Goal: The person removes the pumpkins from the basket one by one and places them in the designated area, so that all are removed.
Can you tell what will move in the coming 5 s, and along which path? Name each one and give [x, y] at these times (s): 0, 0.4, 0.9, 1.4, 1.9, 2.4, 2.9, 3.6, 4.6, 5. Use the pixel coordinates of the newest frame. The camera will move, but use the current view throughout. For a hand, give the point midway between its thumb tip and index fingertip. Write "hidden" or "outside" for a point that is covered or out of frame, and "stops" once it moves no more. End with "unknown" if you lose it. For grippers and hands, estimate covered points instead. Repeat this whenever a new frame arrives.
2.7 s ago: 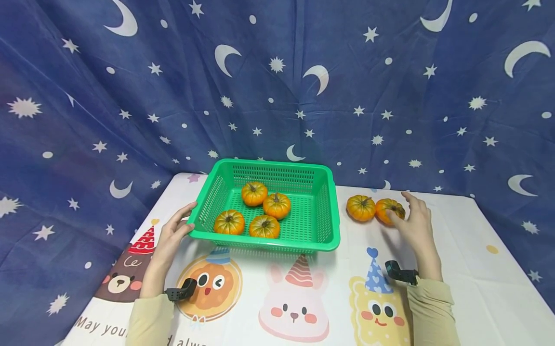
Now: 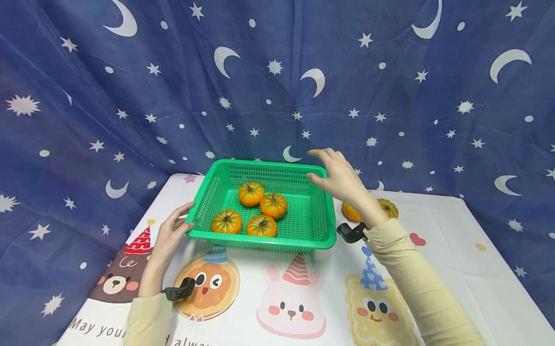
right hand: [307, 165] [294, 167] [279, 176] [268, 187] [266, 195] [265, 199] [266, 202] [267, 204] [269, 205] [271, 200]

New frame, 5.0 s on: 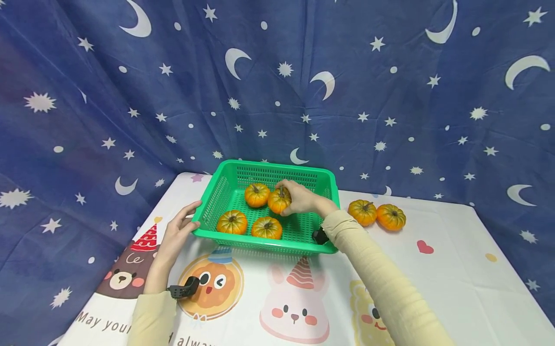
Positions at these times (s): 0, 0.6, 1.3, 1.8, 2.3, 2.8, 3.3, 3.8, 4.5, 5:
small orange pumpkin: [280, 201] [286, 195] [292, 196] [299, 200] [318, 203] [334, 206] [352, 211] [364, 216] [367, 228] [368, 232]
right hand: [277, 201] [283, 196] [288, 197] [295, 201] [314, 205] [331, 208] [349, 214] [361, 218] [363, 227] [364, 232]

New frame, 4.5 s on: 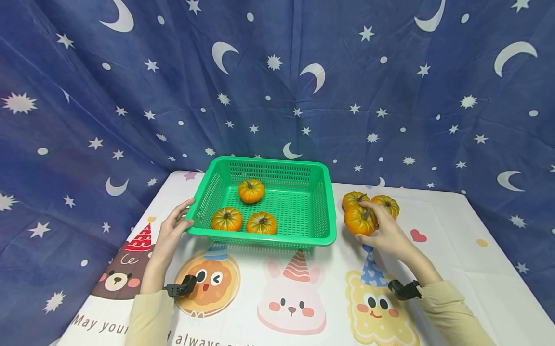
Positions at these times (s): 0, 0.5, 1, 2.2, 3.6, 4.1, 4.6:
right hand: [357, 220] [358, 225] [358, 225] [358, 226] [367, 222] [369, 214] [361, 206]

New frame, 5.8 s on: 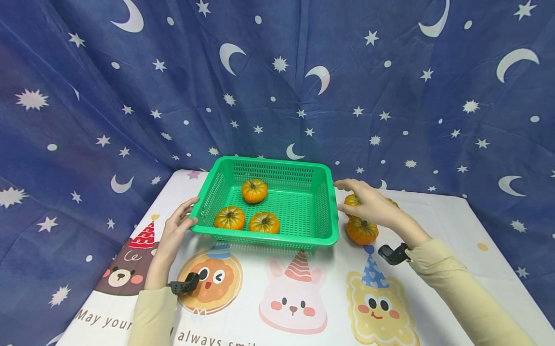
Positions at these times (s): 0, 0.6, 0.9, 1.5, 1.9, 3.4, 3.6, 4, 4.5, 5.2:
right hand: [335, 196] [318, 196] [308, 198] [287, 199] [278, 203] [260, 221] stops

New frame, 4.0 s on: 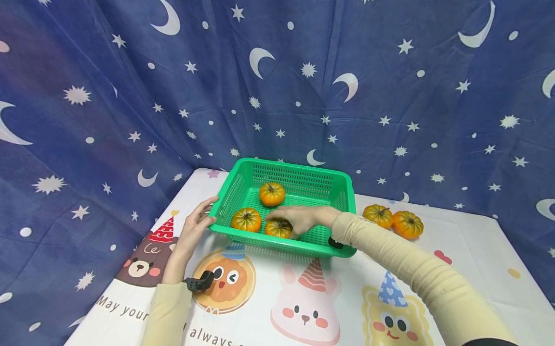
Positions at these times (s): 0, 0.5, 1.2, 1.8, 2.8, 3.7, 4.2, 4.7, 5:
small orange pumpkin: [279, 229] [279, 229] [281, 228] [287, 223] [306, 219] [331, 224] [341, 225] [358, 227] [369, 230]
right hand: [278, 229] [280, 229] [280, 228] [283, 225] [302, 220] [325, 226] [334, 227] [352, 228] [362, 231]

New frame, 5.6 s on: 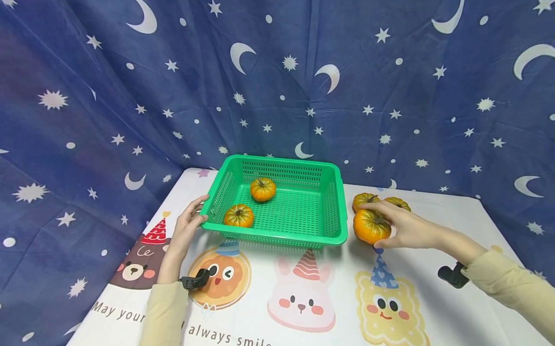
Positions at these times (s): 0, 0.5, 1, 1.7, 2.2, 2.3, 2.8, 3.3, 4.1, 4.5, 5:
small orange pumpkin: [372, 225] [385, 233] [394, 240] [403, 244] [404, 241] [404, 240] [406, 237] stops
right hand: [365, 227] [378, 234] [386, 241] [397, 246] [398, 241] [398, 241] [398, 237] [399, 235] [398, 233] [398, 233] [404, 229]

